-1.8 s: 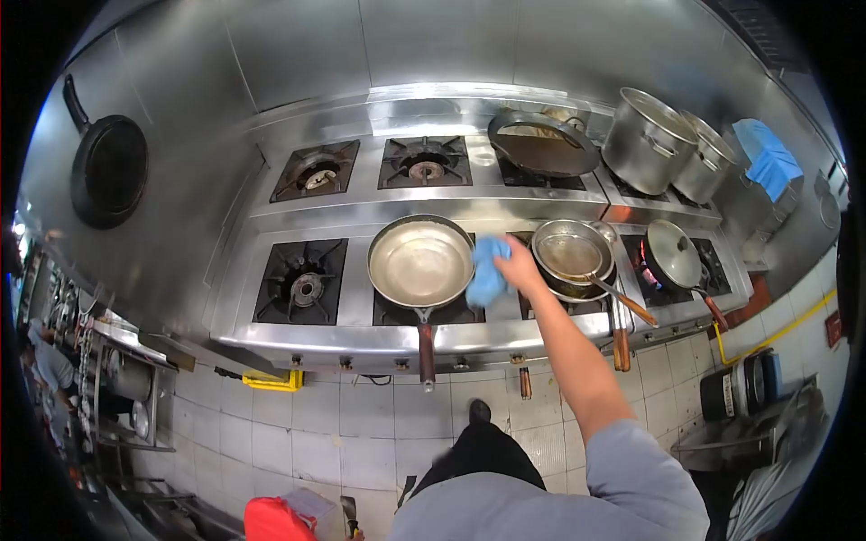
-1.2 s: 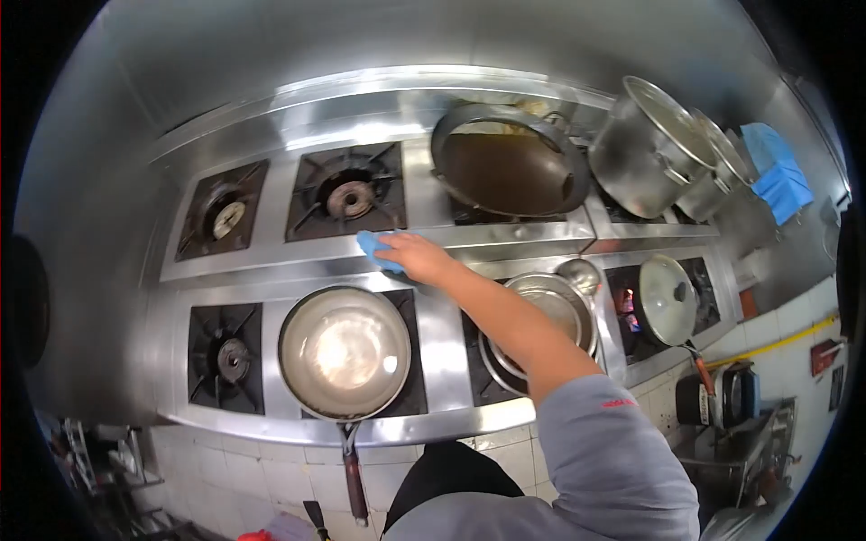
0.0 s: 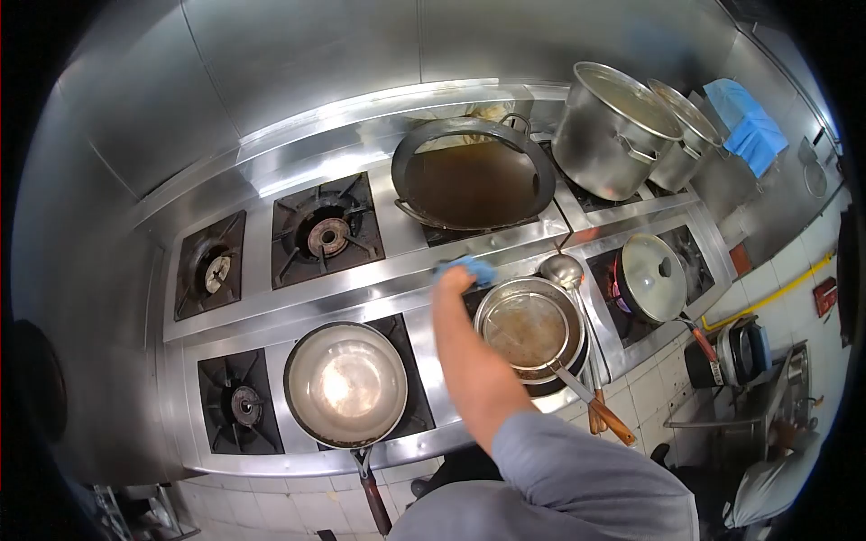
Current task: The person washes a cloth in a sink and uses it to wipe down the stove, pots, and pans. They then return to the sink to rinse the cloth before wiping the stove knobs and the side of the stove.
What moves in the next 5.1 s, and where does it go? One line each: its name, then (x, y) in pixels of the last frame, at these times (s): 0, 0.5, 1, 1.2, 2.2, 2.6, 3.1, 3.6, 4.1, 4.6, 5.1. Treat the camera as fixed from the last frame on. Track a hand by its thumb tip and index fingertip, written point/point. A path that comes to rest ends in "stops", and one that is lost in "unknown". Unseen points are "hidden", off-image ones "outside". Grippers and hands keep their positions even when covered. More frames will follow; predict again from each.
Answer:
blue cleaning cloth: (467, 269) (522, 249) (456, 281) (409, 300) (437, 455) (433, 446) (282, 528) outside (160, 395) (175, 439) (158, 380)
metal scraper with black and yellow handle: (326, 536) outside outside outside outside outside outside outside outside outside outside
left hand: (341, 529)/(341, 530) outside outside outside outside outside outside outside outside outside outside
right hand: (466, 261)/(468, 256) (518, 230)/(519, 229) (450, 268)/(453, 267) (426, 282)/(427, 277) (454, 461)/(445, 455) (438, 448)/(437, 432) (282, 518)/(269, 510) (260, 536)/(261, 531) (153, 385)/(154, 375) (172, 435)/(175, 423) (154, 378)/(159, 367)

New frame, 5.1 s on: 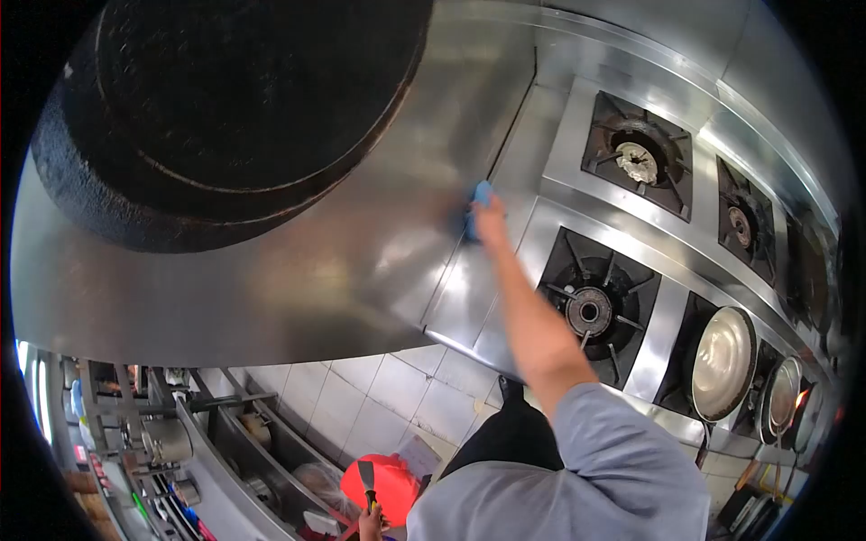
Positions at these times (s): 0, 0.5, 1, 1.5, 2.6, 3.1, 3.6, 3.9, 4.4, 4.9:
blue cleaning cloth: (479, 208) (526, 290) (583, 223) (442, 405) outside (677, 516) (731, 425) (752, 365) (738, 403) (751, 452)
metal scraper with black and yellow handle: (368, 486) (382, 478) (379, 466) (386, 447) (422, 471) (496, 475) (489, 480) (497, 487) (546, 523) (567, 490)
left hand: (379, 502)/(380, 507) (398, 482)/(397, 486) (387, 483)/(385, 482) (389, 471)/(384, 467) (414, 486)/(408, 487) (485, 492)/(476, 491) (486, 495)/(479, 499) (492, 505)/(490, 508) (546, 534)/(539, 536) (562, 508)/(554, 509)
right hand: (479, 203)/(491, 194) (549, 290)/(542, 271) (583, 229)/(577, 218) (454, 398)/(445, 392) outside (685, 517)/(699, 506) (711, 436)/(728, 423) (739, 374)/(749, 360) (730, 419)/(733, 410) (738, 459)/(746, 450)

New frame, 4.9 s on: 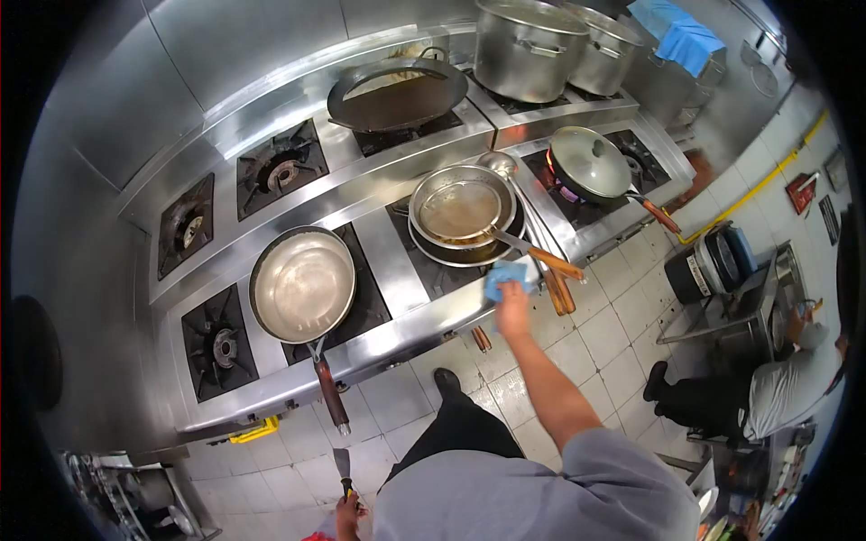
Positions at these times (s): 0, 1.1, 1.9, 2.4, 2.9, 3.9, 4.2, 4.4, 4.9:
blue cleaning cloth: (506, 280) (567, 441) (573, 490) outside (572, 529) (630, 450) (637, 379) (608, 306) (557, 283)
metal scraper with black and yellow handle: (345, 473) (337, 522) (370, 532) (391, 505) (441, 492) (464, 481) (504, 414) (537, 408) (531, 393)
left hand: (355, 490)/(356, 494) (346, 536)/(349, 540) outside (388, 522)/(384, 521) (428, 510)/(420, 507) (468, 488)/(457, 497) (504, 433)/(492, 435) (534, 422)/(519, 420) (533, 404)/(521, 397)
right hand: (498, 302)/(494, 286) (564, 422)/(575, 408) (577, 480)/(584, 468) outside (590, 522)/(594, 517) (640, 434)/(637, 435) (647, 378)/(644, 366) (618, 308)/(621, 301) (560, 278)/(563, 276)

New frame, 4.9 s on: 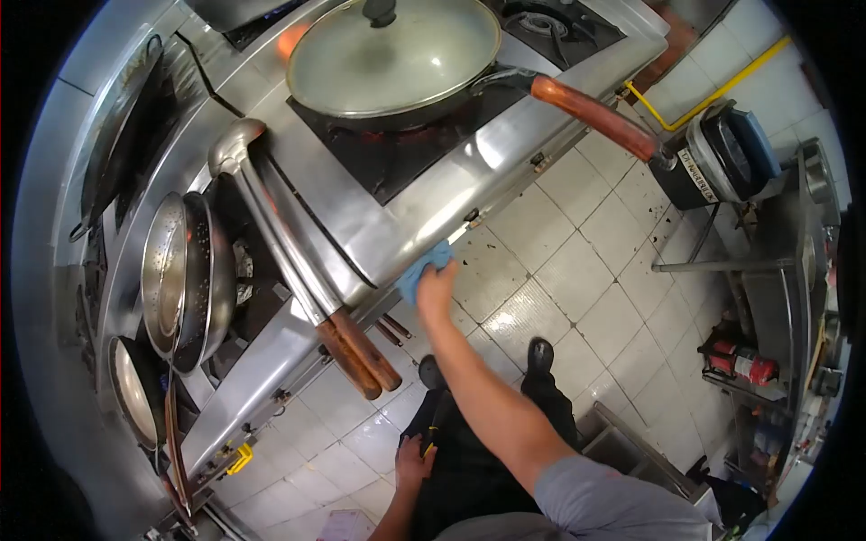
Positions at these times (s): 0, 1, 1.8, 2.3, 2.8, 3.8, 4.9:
blue cleaning cloth: (424, 272) (517, 197) (445, 262) (599, 167) (559, 165) (618, 99) (605, 118)
metal scraper with black and yellow handle: (433, 427) (470, 431) (464, 420) (507, 401) (526, 360) (521, 352) (541, 335)
left hand: (435, 445)/(420, 433) (474, 446)/(456, 441) (473, 443)/(456, 438) (510, 422)/(490, 420) (531, 384)/(514, 374) (525, 373)/(508, 363) (541, 354)/(525, 348)
right hand: (426, 265)/(436, 254) (518, 170)/(513, 164) (454, 247)/(464, 234) (604, 156)/(611, 148) (559, 162)/(561, 149) (623, 107)/(624, 93) (609, 119)/(610, 107)

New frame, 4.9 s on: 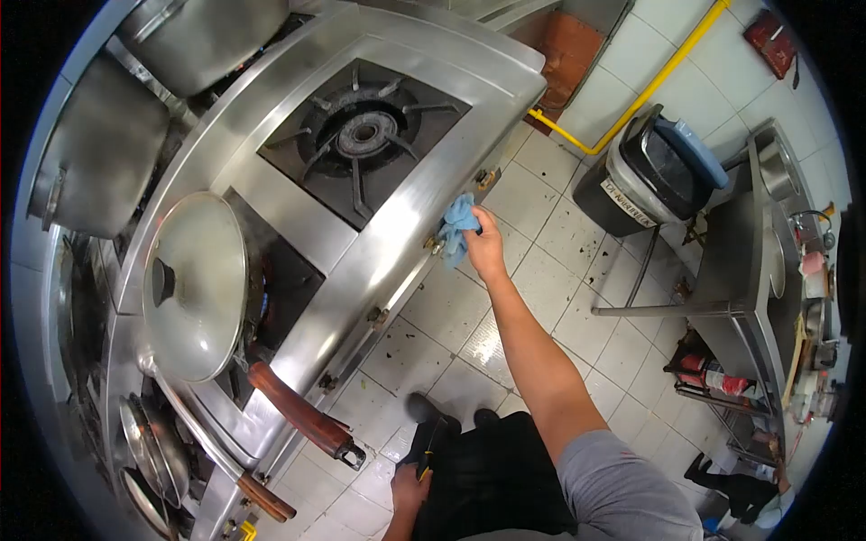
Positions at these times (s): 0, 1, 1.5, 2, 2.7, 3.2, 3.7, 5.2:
blue cleaning cloth: (457, 227) (501, 158) (448, 249) (441, 247) (507, 96) (432, 203) (512, 123) (543, 496)
metal scraper with black and yellow handle: (430, 450) (518, 396) (512, 391) (513, 403) (506, 458) (480, 484) (485, 481) outside
left hand: (429, 469)/(417, 462) (531, 408)/(515, 410) (527, 400)/(510, 401) (525, 412)/(508, 415) (524, 468)/(526, 474) (496, 493)/(496, 496) (497, 484)/(502, 489) outside
right hand: (463, 228)/(464, 210) (508, 169)/(503, 152) (458, 233)/(459, 215) (440, 241)/(443, 228) (514, 112)/(513, 89) (456, 215)/(436, 217) (501, 148)/(494, 126) (546, 489)/(525, 466)

